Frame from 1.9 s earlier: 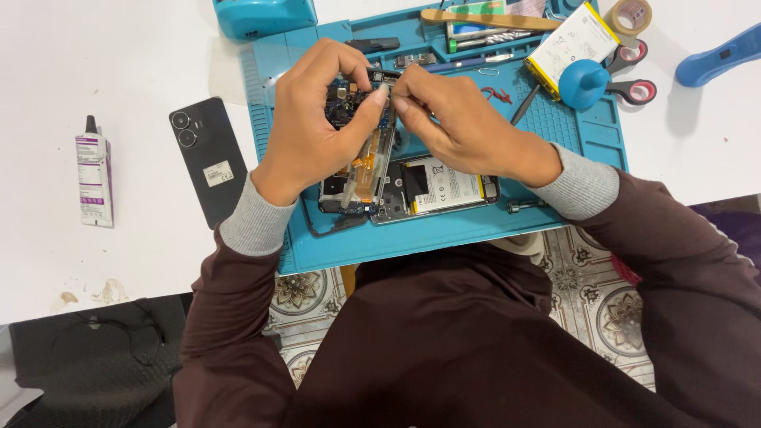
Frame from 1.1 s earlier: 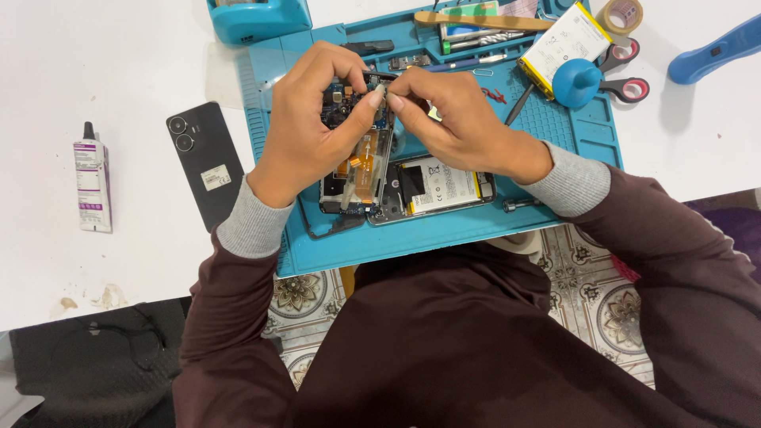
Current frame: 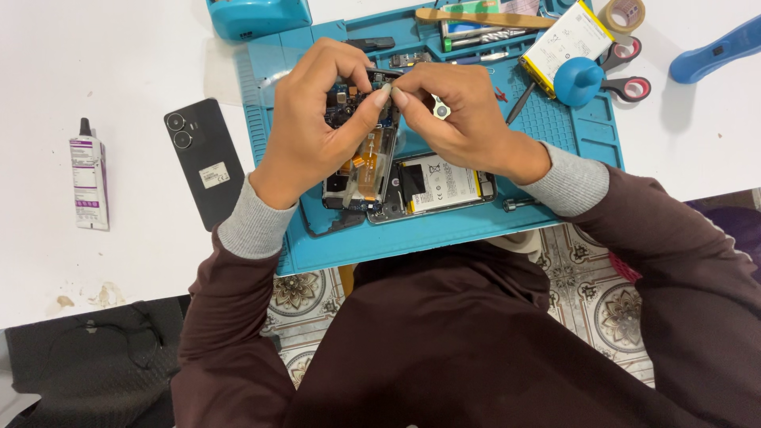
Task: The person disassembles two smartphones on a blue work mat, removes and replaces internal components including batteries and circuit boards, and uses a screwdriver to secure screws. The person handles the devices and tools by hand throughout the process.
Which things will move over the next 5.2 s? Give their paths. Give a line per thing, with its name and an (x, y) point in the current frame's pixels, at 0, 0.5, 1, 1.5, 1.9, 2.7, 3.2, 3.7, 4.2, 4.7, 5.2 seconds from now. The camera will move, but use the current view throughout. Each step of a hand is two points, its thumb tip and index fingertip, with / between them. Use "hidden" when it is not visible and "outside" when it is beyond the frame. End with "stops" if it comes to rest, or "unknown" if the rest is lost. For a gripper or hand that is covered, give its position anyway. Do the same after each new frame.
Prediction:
opened phone frame with blue circuit board: (361, 141) (354, 146) (363, 150) (388, 127) (419, 128) (432, 136) (423, 135) (420, 141) (431, 134) (430, 133) (439, 131)
left hand: (384, 94)/(359, 88) (378, 96)/(356, 87) (383, 94)/(363, 90) (388, 66)/(381, 39) (409, 59)/(411, 40) (413, 66)/(416, 33) (412, 72)/(402, 30) (417, 94)/(402, 35) (426, 92)/(400, 23) (418, 77)/(402, 26) (441, 102)/(419, 26)
right hand: (397, 98)/(396, 102) (394, 99)/(391, 106) (394, 115)/(398, 109) (417, 79)/(429, 71) (439, 105)/(440, 44) (473, 95)/(459, 68) (446, 108)/(471, 55) (442, 116)/(453, 85) (439, 129)/(458, 100) (458, 118)/(472, 97) (465, 92)/(473, 77)

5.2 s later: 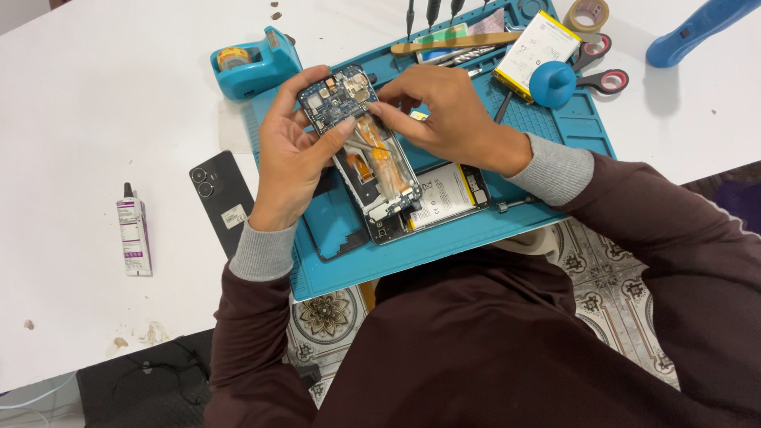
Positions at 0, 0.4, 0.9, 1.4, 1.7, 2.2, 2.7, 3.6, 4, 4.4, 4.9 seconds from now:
opened phone frame with blue circuit board: (360, 145) (369, 143) (381, 131) (365, 142) (357, 142) (350, 146) (355, 145) (371, 144) (358, 141) (352, 152) (340, 156)
left hand: (350, 124)/(327, 72) (360, 124)/(337, 70) (371, 109)/(345, 52) (350, 117)/(327, 65) (341, 115)/(319, 65) (332, 117)/(312, 69) (341, 123)/(316, 71) (367, 127)/(347, 71) (350, 122)/(327, 70) (336, 125)/(321, 89) (323, 119)/(316, 104)
right hand: (376, 112)/(381, 100) (384, 111)/(391, 97) (395, 88)/(406, 81) (385, 95)/(395, 95) (373, 113)/(382, 97) (357, 129)/(348, 113) (376, 93)/(376, 85) (393, 89)/(399, 83) (384, 88)/(387, 88) (372, 120)/(366, 108) (350, 113)/(350, 113)

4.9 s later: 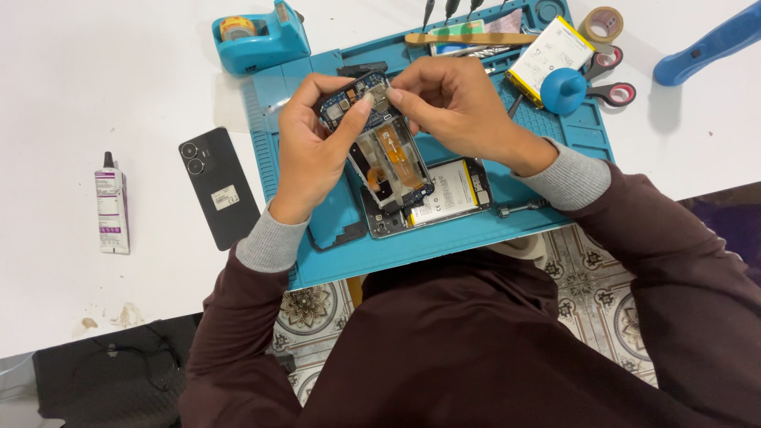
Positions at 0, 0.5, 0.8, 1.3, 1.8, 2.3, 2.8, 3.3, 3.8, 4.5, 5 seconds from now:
opened phone frame with blue circuit board: (377, 143) (368, 144) (379, 137) (380, 146) (381, 153) (381, 154) (385, 160) (382, 157) (383, 157) (391, 165) (417, 144)
left hand: (368, 102)/(360, 87) (362, 104)/(355, 69) (353, 92)/(345, 58) (352, 105)/(347, 70) (365, 110)/(349, 90) (366, 109)/(352, 86) (366, 111)/(368, 90) (365, 108)/(363, 103) (366, 108)/(362, 104) (361, 117)/(367, 95) (347, 104)/(347, 87)
right hand: (394, 100)/(391, 100) (384, 103)/(384, 106) (387, 100)/(384, 74) (389, 114)/(379, 96) (386, 125)/(379, 105) (387, 124)/(380, 107) (391, 121)/(392, 111) (389, 116)/(383, 108) (387, 111)/(384, 106) (389, 112)/(396, 113) (389, 204)/(379, 88)

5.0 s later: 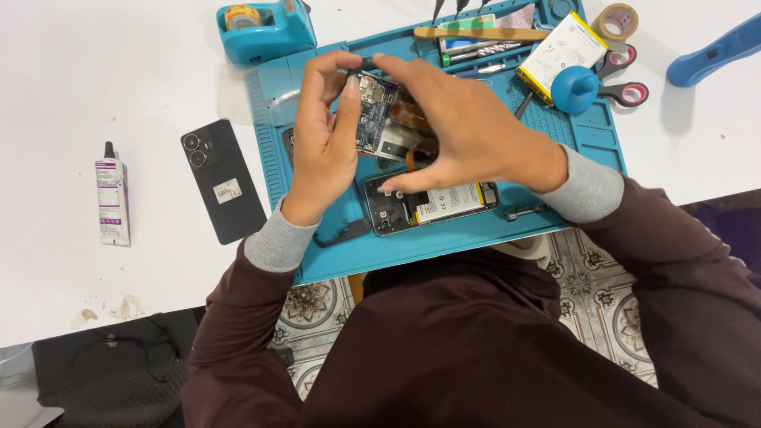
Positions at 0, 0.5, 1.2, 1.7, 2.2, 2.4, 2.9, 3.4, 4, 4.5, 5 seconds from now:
opened phone frame with blue circuit board: (426, 128) (453, 142) (445, 146) (444, 145) (445, 143) (445, 142) (444, 141) (445, 143) stops
left hand: (357, 86)/(357, 70) (379, 122)/(373, 96) (375, 119)/(367, 110) (372, 118)/(364, 109) (373, 115)/(367, 108) stops
right hand: (396, 188)/(390, 68) (456, 185)/(411, 82) (451, 183)/(395, 85) (449, 182)/(396, 86) (448, 180)/(397, 81) (449, 179)/(398, 81) (447, 177)/(399, 80) (447, 178)/(399, 83) (448, 181)/(399, 83) (449, 183)/(395, 78) (452, 177)/(397, 123)

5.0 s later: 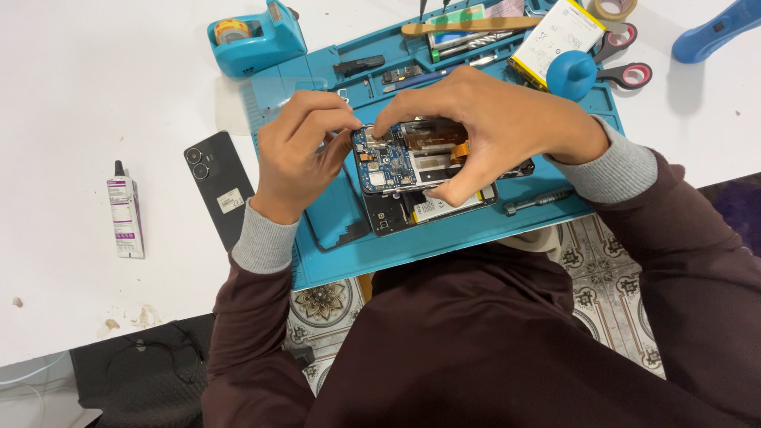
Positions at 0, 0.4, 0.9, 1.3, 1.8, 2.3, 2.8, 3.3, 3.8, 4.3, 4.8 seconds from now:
left hand: (358, 126)/(351, 119) (356, 121)/(353, 118) (362, 126)/(356, 124) (363, 131)/(356, 124) (361, 131)/(355, 129) (360, 128)/(356, 120) (362, 131)/(356, 127) (360, 133)/(355, 135) (362, 140)/(350, 138) (364, 140)/(356, 141) (360, 142)/(360, 146)
right hand: (444, 191)/(382, 136) (446, 191)/(383, 135) (442, 193)/(382, 135) (447, 196)/(385, 140) (447, 196)/(385, 140) (447, 193)/(385, 135) (446, 194)/(386, 136) (445, 203)/(377, 135) (461, 211)/(385, 145) stops

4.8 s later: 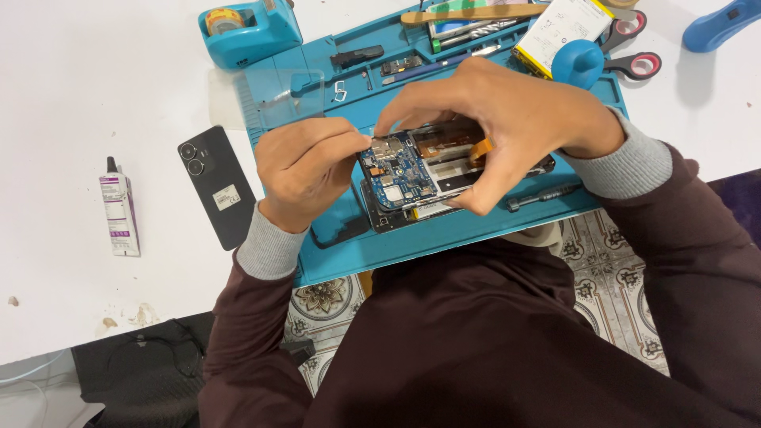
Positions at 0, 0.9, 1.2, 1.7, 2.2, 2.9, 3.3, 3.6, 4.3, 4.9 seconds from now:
opened phone frame with blue circuit board: (454, 158) (456, 160) (455, 159) (458, 156) (458, 159) (460, 158) (461, 158) (447, 128) (390, 123) (442, 158)
left hand: (362, 134)/(361, 138) (369, 139)/(358, 138) (372, 137)/(360, 135) (373, 139)/(363, 137) (371, 136)/(362, 132) (368, 141)/(362, 141) (371, 143)/(369, 141) (357, 111)/(347, 89) (350, 92)/(355, 68) (375, 168)/(337, 94)
right hand: (463, 206)/(388, 130) (466, 205)/(388, 138) (462, 205)/(385, 125) (467, 204)/(389, 117) (469, 207)/(392, 132) (469, 203)/(392, 134) (465, 207)/(391, 139) (447, 187)/(391, 94) (397, 165)/(360, 54) (443, 209)/(365, 100)

